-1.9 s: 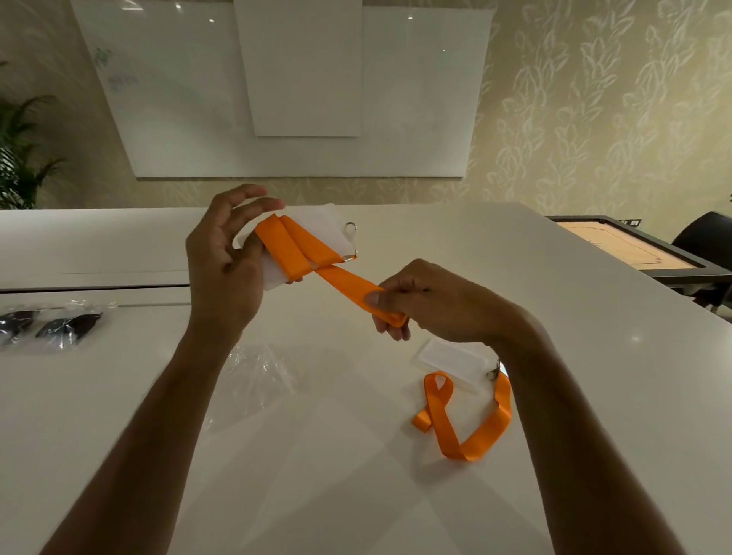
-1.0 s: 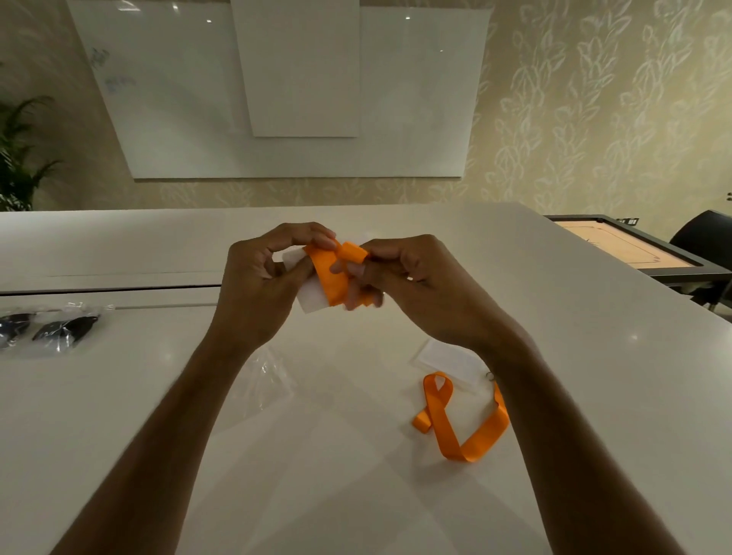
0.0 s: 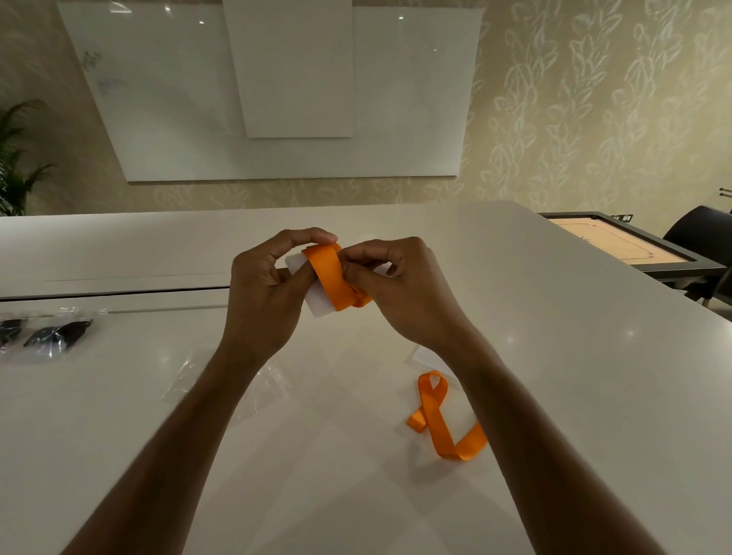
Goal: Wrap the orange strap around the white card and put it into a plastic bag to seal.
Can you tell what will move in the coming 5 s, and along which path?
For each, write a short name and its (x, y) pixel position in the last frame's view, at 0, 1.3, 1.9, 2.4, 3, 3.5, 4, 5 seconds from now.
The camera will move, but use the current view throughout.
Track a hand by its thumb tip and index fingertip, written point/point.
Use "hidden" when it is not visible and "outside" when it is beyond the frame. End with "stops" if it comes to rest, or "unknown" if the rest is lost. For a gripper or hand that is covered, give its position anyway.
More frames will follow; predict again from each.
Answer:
white card with orange strap: (332, 278) (344, 274) (338, 295) (349, 353) (357, 445) (345, 463) (343, 474) (343, 474)
clear plastic zip bag: (258, 387) (258, 387) (258, 387) (258, 387) (258, 387) (240, 392) (271, 402) (330, 422)
left hand: (318, 253)/(327, 235) (311, 254)/(306, 247) (294, 263)/(302, 268) (311, 318)/(318, 319) (269, 361)/(265, 376) (269, 400)/(247, 385) (304, 391)/(293, 375) (324, 384)/(319, 389)
right hand: (348, 264)/(332, 256) (338, 270)/(358, 224) (333, 307)/(344, 242) (357, 384)/(358, 303) (360, 469)/(366, 397) (349, 494)/(360, 415) (341, 392)/(350, 373) (359, 388)/(363, 369)

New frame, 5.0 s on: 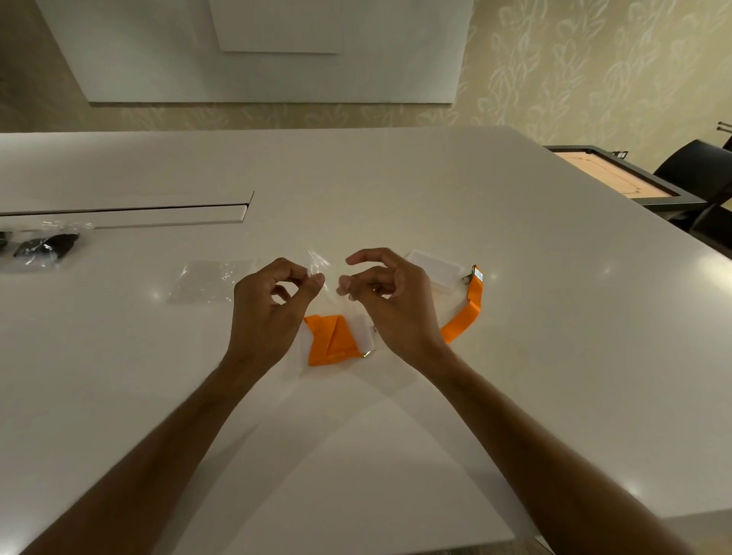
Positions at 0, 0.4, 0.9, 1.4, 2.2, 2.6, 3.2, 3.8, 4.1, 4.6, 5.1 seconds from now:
white card with orange strap: (336, 340) (336, 340) (336, 340) (336, 340) (337, 338) (343, 330) (347, 300) (342, 329) (341, 327) (335, 342) (339, 355)
clear plastic zip bag: (324, 278) (328, 283) (348, 246) (345, 308) (285, 300) (283, 311) (286, 313) (296, 332) (295, 332) (288, 350) (293, 354)
left hand: (316, 274)/(312, 280) (322, 283)/(316, 296) (357, 317)/(322, 249) (354, 341)/(330, 256) (297, 328)/(279, 266) (292, 337)/(281, 270) (310, 343)/(293, 280) (319, 363)/(310, 298) (326, 364)/(319, 289) (319, 336)/(321, 299) (320, 340)/(322, 304)
right hand: (349, 277)/(353, 260) (351, 295)/(338, 284) (370, 288)/(333, 290) (339, 308)/(319, 313) (338, 355)/(347, 297) (340, 353)/(351, 302) (339, 333)/(361, 273) (337, 366)/(336, 289) (336, 360)/(339, 294) (322, 349)/(322, 297) (325, 324)/(321, 312)

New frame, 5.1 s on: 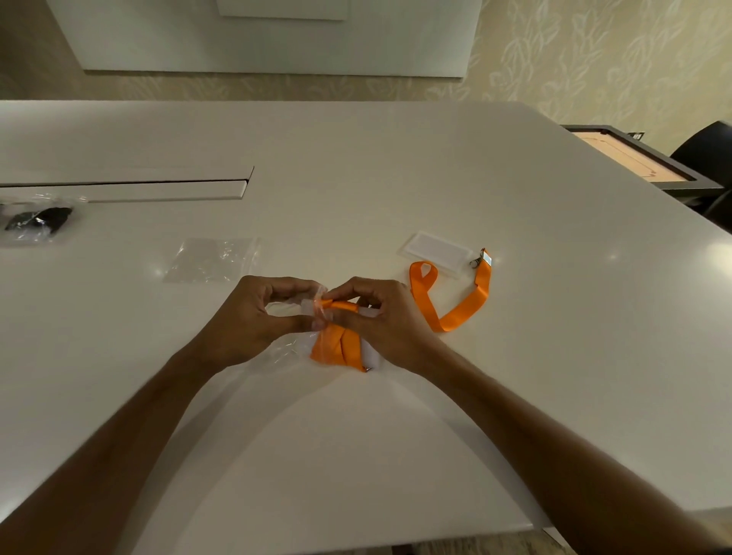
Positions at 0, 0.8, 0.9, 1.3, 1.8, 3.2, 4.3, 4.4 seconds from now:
white card with orange strap: (341, 340) (330, 303) (329, 303) (331, 289) (330, 301) (308, 302) (292, 331) (291, 330)
clear plastic zip bag: (293, 341) (279, 329) (278, 328) (294, 305) (310, 310) (309, 302) (291, 328) (290, 327)
left hand: (322, 323)/(325, 285) (308, 300)/(306, 268) (310, 299)/(308, 268) (318, 295)/(290, 249) (345, 342)/(314, 268) (350, 339)/(318, 250) (279, 259)/(290, 264) (279, 260)/(290, 265)
right hand: (327, 307)/(323, 294) (345, 297)/(346, 290) (344, 298)/(347, 296) (343, 280)/(350, 291) (343, 284)/(343, 290) (347, 314)/(328, 296) (343, 291)/(336, 294) (343, 290)/(336, 296)

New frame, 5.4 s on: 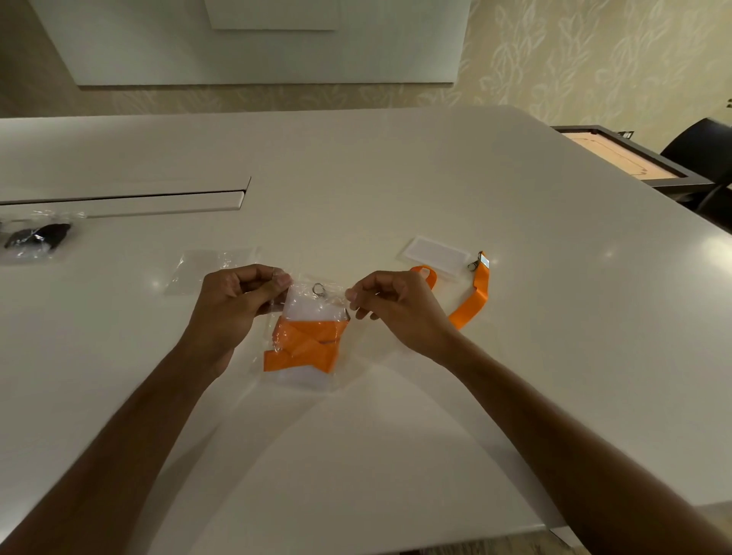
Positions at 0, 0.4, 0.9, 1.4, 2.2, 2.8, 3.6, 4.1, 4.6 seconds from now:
white card with orange strap: (308, 339) (315, 337) (313, 337) (316, 340) (324, 330) (315, 329) (194, 300) (91, 287) (90, 256)
clear plastic zip bag: (307, 333) (313, 332) (313, 333) (316, 334) (324, 324) (316, 322) (194, 295) (90, 282) (91, 253)
left hand: (281, 276)/(289, 273) (281, 276)/(289, 274) (279, 276)/(288, 273) (288, 281)/(294, 278) (284, 272)/(292, 272) (278, 271)/(284, 270) (148, 243)/(162, 248) (31, 268)/(37, 271) (40, 270)/(25, 250)
right hand: (352, 292)/(350, 299) (354, 287)/(355, 298) (354, 289)/(348, 293) (348, 286)/(349, 297) (362, 275)/(360, 284) (342, 294)/(351, 263) (193, 353)/(212, 251) (78, 324)/(113, 245) (75, 281)/(120, 228)

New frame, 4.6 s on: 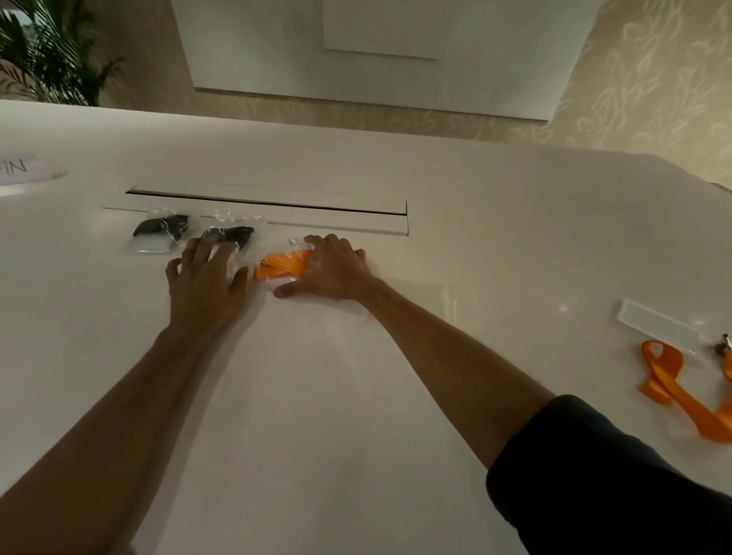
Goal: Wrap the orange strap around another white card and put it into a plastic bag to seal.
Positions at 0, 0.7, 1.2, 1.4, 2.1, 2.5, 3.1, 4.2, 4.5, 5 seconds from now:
white card with orange strap: (282, 264) (273, 251) stops
white card with orange strap: (661, 328) (661, 328) (661, 328) (661, 328) (661, 329) (684, 329) (618, 296) (579, 283) (624, 325) (694, 326)
clear plastic zip bag: (284, 262) (274, 247) stops
clear plastic zip bag: (423, 301) (423, 301) (423, 301) (437, 313) (620, 376) (669, 386) stops
left hand: (239, 273)/(229, 250) (236, 266)/(229, 249) (368, 316)/(357, 295) (427, 347)/(419, 330) (554, 391)/(561, 367) (601, 358)/(596, 338) (614, 313)/(602, 297) (562, 296)/(555, 294) (599, 334)/(595, 321) outside/(726, 300)
right hand: (274, 290)/(305, 239) (299, 262)/(321, 236) (435, 320)/(440, 310) (513, 336)/(517, 321) (680, 351)/(689, 326) (693, 356)/(708, 317) (681, 332)/(685, 267) (622, 326)/(605, 343) (726, 282)/(714, 303) (712, 285)/(695, 273)

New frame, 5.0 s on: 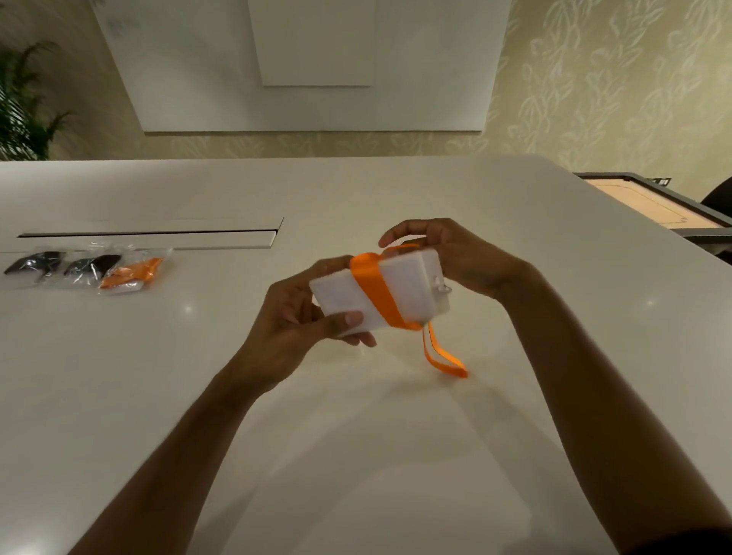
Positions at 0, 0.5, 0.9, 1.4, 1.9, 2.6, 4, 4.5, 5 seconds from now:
white card with orange strap: (379, 293) (309, 243) (338, 200) (309, 143) (361, 242) (328, 157) (379, 227) (384, 232) (377, 234)
left hand: (361, 314)/(364, 269) (299, 265)/(292, 241) (327, 218)/(318, 187) (303, 160)/(285, 138) (353, 257)/(351, 245) (312, 171)/(312, 152) (368, 211)/(362, 202) (379, 216)/(382, 186) (365, 213)/(374, 184)
right hand: (393, 260)/(384, 252) (372, 326)/(346, 322) (337, 271)/(334, 255) (362, 236)/(350, 252) (400, 194)/(414, 192) (388, 222)/(372, 213) (401, 175)/(408, 142) (408, 188)/(400, 179) (408, 215)/(396, 201)

